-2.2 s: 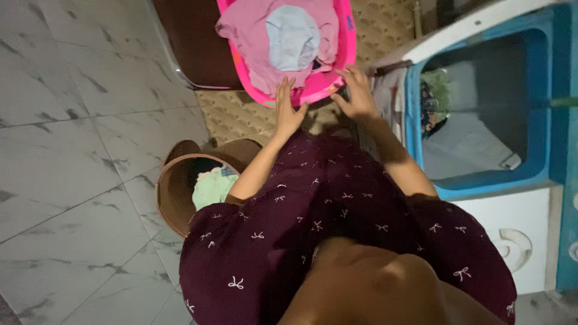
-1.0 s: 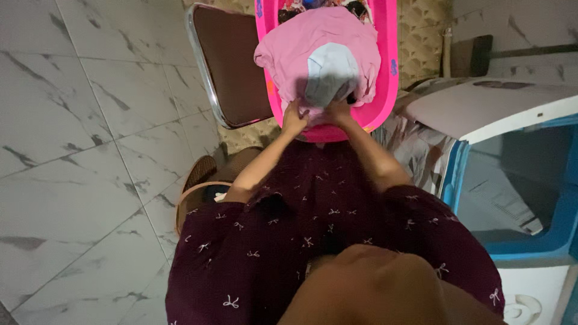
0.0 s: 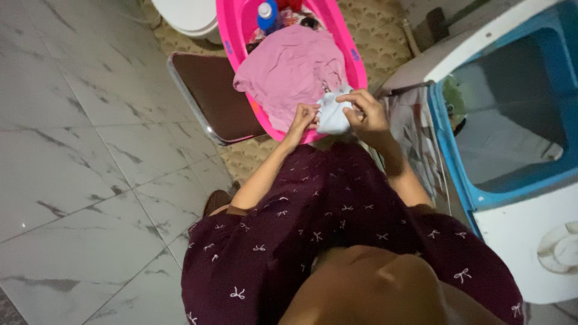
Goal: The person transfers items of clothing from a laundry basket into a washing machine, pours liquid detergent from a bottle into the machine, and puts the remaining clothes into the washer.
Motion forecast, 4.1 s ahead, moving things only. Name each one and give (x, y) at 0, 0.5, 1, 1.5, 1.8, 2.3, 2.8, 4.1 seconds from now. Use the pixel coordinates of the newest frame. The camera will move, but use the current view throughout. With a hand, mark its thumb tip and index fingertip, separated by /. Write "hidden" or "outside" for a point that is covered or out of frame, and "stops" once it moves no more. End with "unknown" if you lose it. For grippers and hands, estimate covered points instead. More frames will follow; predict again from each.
small light blue garment: (334, 113) (415, 137) (466, 175) (491, 137) (468, 103) stops
pink shirt: (291, 74) (291, 74) (291, 74) (291, 74) (291, 74) (291, 74) (291, 74) (350, 67)
left hand: (310, 112)/(313, 112) (371, 132)/(366, 122) (439, 150)/(432, 143) (466, 134)/(464, 123) (429, 130)/(452, 110) (424, 136)/(450, 114) (398, 127)/(403, 98) (344, 113)/(330, 93)
right hand: (346, 109)/(340, 100) (427, 142)/(431, 131) (490, 194)/(492, 185) (504, 176)/(523, 170) (450, 171)/(463, 161) (453, 156)/(464, 147) (435, 131)/(442, 121) (377, 90)/(385, 82)

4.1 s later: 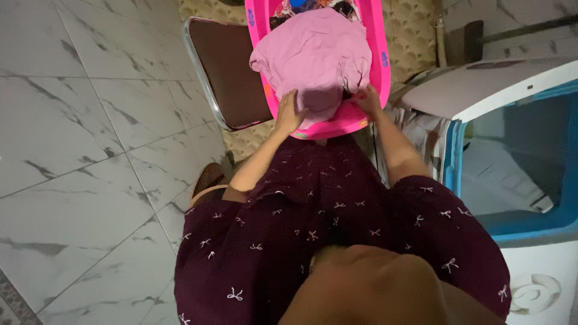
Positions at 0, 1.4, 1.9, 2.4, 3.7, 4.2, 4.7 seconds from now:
pink shirt: (312, 61) (293, 64) (314, 79) (336, 93) (382, 98) (495, 171) (512, 202)
left hand: (308, 109)/(295, 86) (301, 79)/(303, 66) (238, 87)/(233, 72) (298, 116)/(298, 104) (341, 128)/(352, 99) (419, 178)/(438, 128) (497, 176)/(535, 139)
right hand: (336, 90)/(345, 82) (330, 106)/(343, 66) (398, 51)/(395, 46) (389, 97)/(391, 99) (380, 158)/(426, 127) (477, 182)/(523, 176) (486, 206)/(520, 205)

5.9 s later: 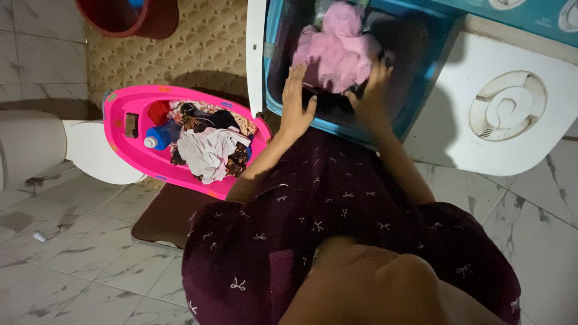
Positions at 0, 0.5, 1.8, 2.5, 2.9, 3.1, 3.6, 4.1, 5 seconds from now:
small white garment: (204, 153) (204, 153) (204, 153) (199, 129) (197, 132) (193, 139) (208, 158) (213, 157) (212, 175)
left hand: (313, 98)/(303, 66) (308, 110)/(305, 79) (235, 176)/(212, 172) (218, 162)/(198, 158) (218, 160)/(200, 158) (220, 160)/(201, 157) (229, 153)/(221, 151) (206, 167)/(204, 163) (210, 175)/(211, 173)
right hand: (344, 92)/(375, 59) (322, 112)/(341, 80) (244, 160)/(227, 146) (216, 148)/(200, 147) (222, 151)/(214, 146) (220, 141)/(215, 137) (216, 154)/(210, 156) (233, 124)/(228, 122) (217, 151)/(211, 156)

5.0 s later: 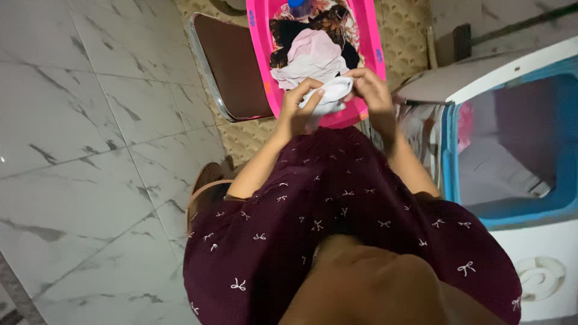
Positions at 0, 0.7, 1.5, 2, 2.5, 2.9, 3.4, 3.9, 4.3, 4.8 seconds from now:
small white garment: (329, 96) (359, 94) (476, 121) outside (566, 75) stops
left hand: (321, 92)/(323, 90) (331, 106)/(330, 105) (391, 107)/(391, 101) (523, 123)/(538, 109) (470, 120)/(499, 91) (488, 119)/(519, 85) (471, 114)/(486, 78) (393, 103)/(390, 69) (353, 70)/(344, 38) (355, 36)/(343, 12)
right hand: (360, 79)/(346, 76) (381, 91)/(380, 83) (551, 150)/(569, 135) outside (498, 163)/(499, 141) (512, 136)/(535, 114) (494, 114)/(514, 92) (425, 101)/(434, 76) (390, 53)/(398, 28) (367, 25)/outside

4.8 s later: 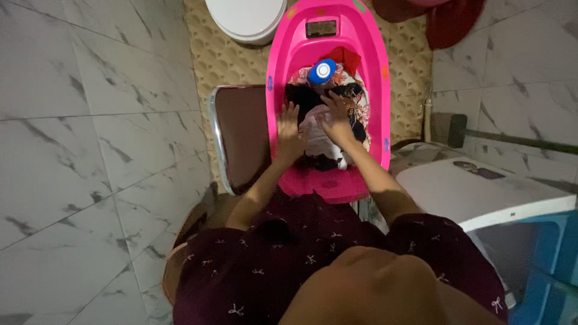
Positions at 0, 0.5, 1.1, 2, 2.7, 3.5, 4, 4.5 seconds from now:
blue SoSoft detergent bottle: (322, 75) (321, 76) (309, 78) (297, 159) (383, 231) (456, 255) (461, 239) (466, 233)
translucent white bottle cap: (323, 70) (323, 75) (313, 80) (310, 174) (430, 271) outside outside (520, 276)
left hand: (309, 123)/(296, 103) (302, 111)/(290, 90) (286, 106)/(275, 84) (303, 156)/(305, 128) (379, 229)/(380, 187) (423, 255)/(466, 229) (425, 238)/(470, 208) (429, 226)/(478, 202)
right hand: (318, 115)/(322, 95) (303, 85)/(335, 62) (296, 89)/(318, 65) (295, 178)/(313, 144) (385, 248)/(415, 221) (463, 289)/(470, 270) (479, 283)/(521, 276) (472, 249)/(490, 230)

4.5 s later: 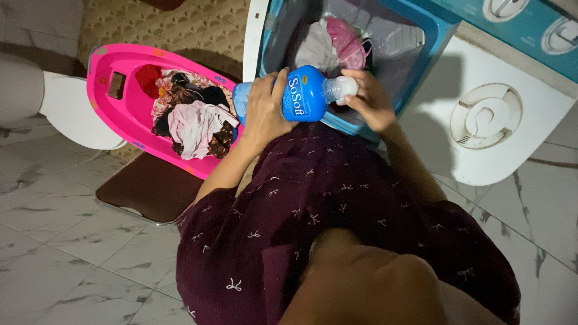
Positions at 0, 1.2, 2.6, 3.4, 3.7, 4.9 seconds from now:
left hand: (296, 112)/(285, 67) (280, 101)/(290, 60) (281, 100)/(294, 57) (284, 102)/(294, 57) (284, 102)/(294, 57) (297, 106)/(296, 51)
right hand: (346, 99)/(346, 74) (348, 93)/(341, 79) (347, 92)/(339, 79) (351, 88)/(340, 78) stops

